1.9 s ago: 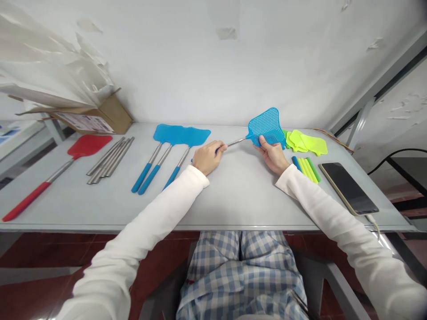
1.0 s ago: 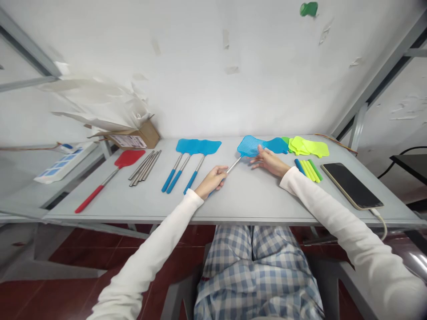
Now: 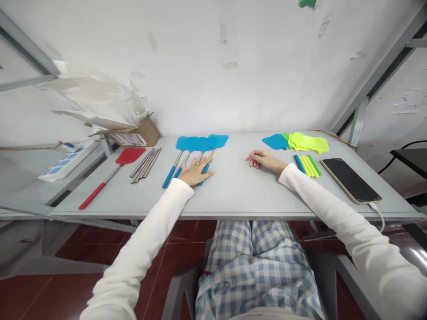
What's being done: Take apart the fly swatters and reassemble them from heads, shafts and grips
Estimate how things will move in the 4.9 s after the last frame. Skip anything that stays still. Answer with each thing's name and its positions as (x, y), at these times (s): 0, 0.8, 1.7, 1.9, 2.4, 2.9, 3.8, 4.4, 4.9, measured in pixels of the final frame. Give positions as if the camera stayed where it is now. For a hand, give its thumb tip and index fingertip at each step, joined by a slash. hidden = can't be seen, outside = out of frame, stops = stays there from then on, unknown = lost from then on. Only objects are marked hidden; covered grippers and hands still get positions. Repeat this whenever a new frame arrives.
blue fly swatter: (211, 156) (197, 154) stops
blue fly swatter: (200, 157) (191, 155) stops
metal shaft: hidden hidden (154, 158) (167, 156) (212, 148) (234, 148) stops
blue grip: (299, 164) (299, 164) hidden hidden (283, 168) (261, 154) (262, 152) (255, 157) (255, 157)
left hand: (215, 172)/(213, 159) (200, 165)/(200, 155) (157, 167)/(150, 164) unknown
right hand: (250, 157)/(247, 160) (250, 157)/(247, 161) (291, 156)/(289, 155) (292, 155)/(289, 155) (277, 164)/(281, 158) (260, 155)/(259, 154) (260, 153)/(259, 153) (249, 158)/(248, 158) (249, 157)/(251, 157)

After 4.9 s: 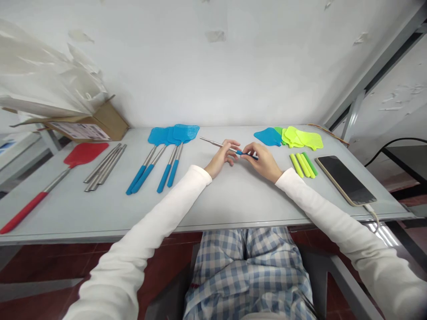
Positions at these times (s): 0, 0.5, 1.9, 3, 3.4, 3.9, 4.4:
metal shaft: (223, 147) (220, 149) (228, 157) (229, 147) stops
blue grip: (248, 156) (220, 175) (201, 159) (198, 159) (199, 160) (197, 159) (194, 160)
left hand: (232, 140)/(238, 146) (222, 132)/(225, 149) (228, 159)/(229, 156) (226, 152)/(226, 153) (231, 153)/(228, 147) (228, 149)/(230, 144) (229, 150)/(231, 145)
right hand: (241, 155)/(244, 155) (259, 147)/(261, 144) (270, 138)/(274, 134) (265, 140)/(267, 134) (265, 139)/(269, 135) (263, 141)/(267, 139) (258, 145)/(263, 141)

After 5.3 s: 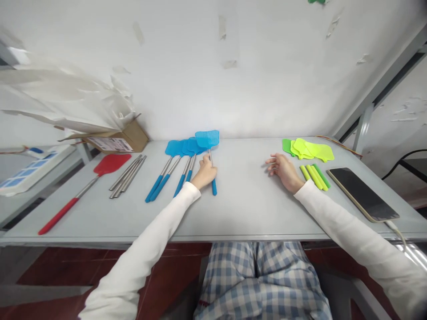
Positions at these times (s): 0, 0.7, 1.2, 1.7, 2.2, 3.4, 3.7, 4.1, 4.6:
metal shaft: (211, 160) (196, 162) (200, 166) stops
blue grip: (214, 185) hidden hidden (191, 186) stops
blue swatter head: (207, 139) (202, 144) (210, 147) stops
metal shaft: hidden hidden hidden (138, 169) (206, 163) (239, 160) stops
neon yellow grip: (306, 174) (306, 174) (306, 174) (306, 174) (304, 176) (272, 163) (269, 163) (270, 162) (260, 164)
left hand: (212, 168)/(212, 154) (205, 174)/(201, 166) (201, 174)/(202, 166) (145, 177)/(141, 175) (209, 161)/(208, 164) (241, 160)/(238, 159) (241, 160)/(238, 159) (238, 158)/(237, 159) (247, 159)/(241, 159)
right hand: (275, 155)/(273, 156) (282, 156)/(278, 158) (278, 157)/(276, 158) (271, 159)/(271, 160) (294, 168)/(294, 166) (276, 163)/(272, 165) (273, 164)/(270, 165) (276, 162)/(271, 164) (266, 165)/(263, 166)

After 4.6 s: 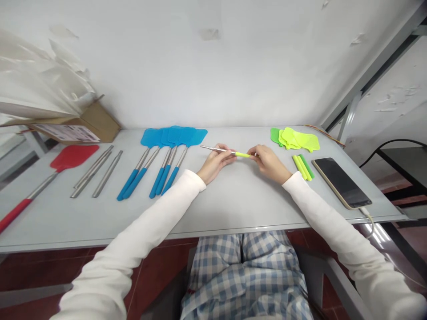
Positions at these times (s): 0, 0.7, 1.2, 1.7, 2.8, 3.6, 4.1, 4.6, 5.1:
metal shaft: (222, 150) (215, 151) (216, 144) (225, 149) (230, 149) (230, 150) (230, 148) (231, 150) (232, 152)
neon yellow grip: (245, 156) (220, 168) (215, 175) (197, 165) (203, 163) (204, 164) (204, 165) hidden hidden
neon yellow swatter head: (308, 141) (305, 140) (305, 140) hidden (262, 126) (264, 124) (264, 124) (262, 125) (261, 125)
left hand: (231, 151)/(226, 150) (222, 139)/(218, 153) (223, 152)/(224, 139) (227, 153)/(230, 144) (226, 152)/(228, 150) (226, 152)/(228, 151) (226, 151)/(228, 149) (227, 152)/(232, 154) (230, 150)/(233, 153)
right hand: (251, 156)/(249, 157) (293, 136)/(307, 133) (296, 141)/(323, 132) unknown

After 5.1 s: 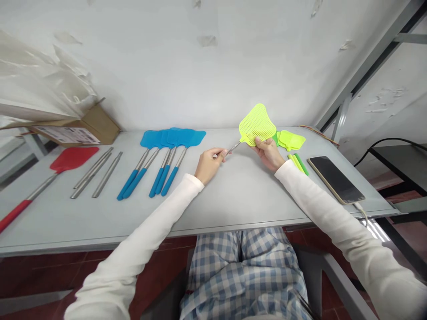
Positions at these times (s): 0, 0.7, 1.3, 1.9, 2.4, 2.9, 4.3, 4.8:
blue fly swatter: (171, 156) (171, 156) (171, 156) (150, 155) stops
blue fly swatter: (151, 159) (151, 159) (151, 159) (140, 159) stops
blue fly swatter: (165, 158) (165, 158) (166, 156) (145, 156) stops
metal shaft: (181, 158) (181, 158) (179, 157) (158, 157) (163, 155) stops
blue swatter head: (193, 138) (193, 138) (191, 137) (166, 135) stops
metal shaft: (230, 151) (205, 149) (185, 154) (169, 151) (176, 152) stops
neon yellow grip: hidden hidden hidden (166, 165) (168, 174) stops
neon yellow swatter head: (257, 125) (216, 125) (190, 135) (175, 132) (183, 134) stops
metal shaft: (107, 174) (107, 174) (107, 174) (107, 174) (107, 174) (109, 164) (217, 150) (219, 148)
neon yellow grip: (294, 161) (294, 161) (294, 161) (294, 161) (294, 161) hidden (262, 149) (253, 151)
left hand: (228, 150)/(230, 153) (205, 156)/(205, 149) (193, 169)/(189, 154) (175, 165)/(173, 153) (155, 157)/(154, 147) (118, 164)/(115, 165) (212, 145)/(211, 146) (215, 142)/(215, 146)
right hand: (253, 136)/(251, 131) (249, 145)/(250, 142) (247, 147)/(246, 145) (249, 149)/(246, 146) (250, 149)/(247, 146) (278, 141)/(279, 142) (258, 152)/(257, 150) (247, 153)/(246, 152)

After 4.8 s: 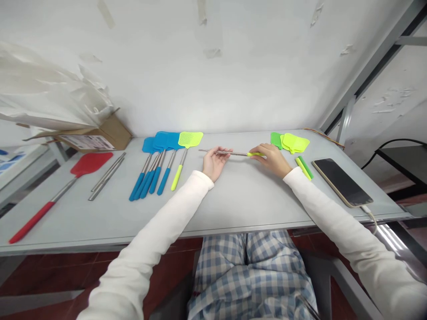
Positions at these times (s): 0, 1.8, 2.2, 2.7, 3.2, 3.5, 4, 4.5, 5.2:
metal shaft: (224, 152) (238, 153) (237, 155) (238, 156) (237, 156) (237, 158) (236, 157) (216, 150) (200, 155)
neon yellow grip: (257, 155) hidden (203, 173) hidden hidden hidden hidden (210, 181) (202, 178)
neon yellow swatter head: (298, 143) (279, 132) (269, 132) (271, 134) (268, 137) (268, 134) (267, 133) (221, 126) (202, 139)
left hand: (220, 147)/(221, 150) (236, 156)/(239, 149) (234, 160)/(238, 154) (235, 161)/(238, 155) (235, 160)/(239, 154) (236, 160)/(240, 153) (239, 158)/(242, 153) (218, 156)/(217, 148) (202, 171)/(207, 158)
right hand: (251, 156)/(250, 155) (280, 134)/(279, 130) (268, 138)/(269, 138) (267, 140)/(270, 140) (263, 142)/(266, 142) (262, 142)/(262, 141) (260, 143)/(259, 140) (253, 151)/(253, 151) (253, 155)/(253, 155)

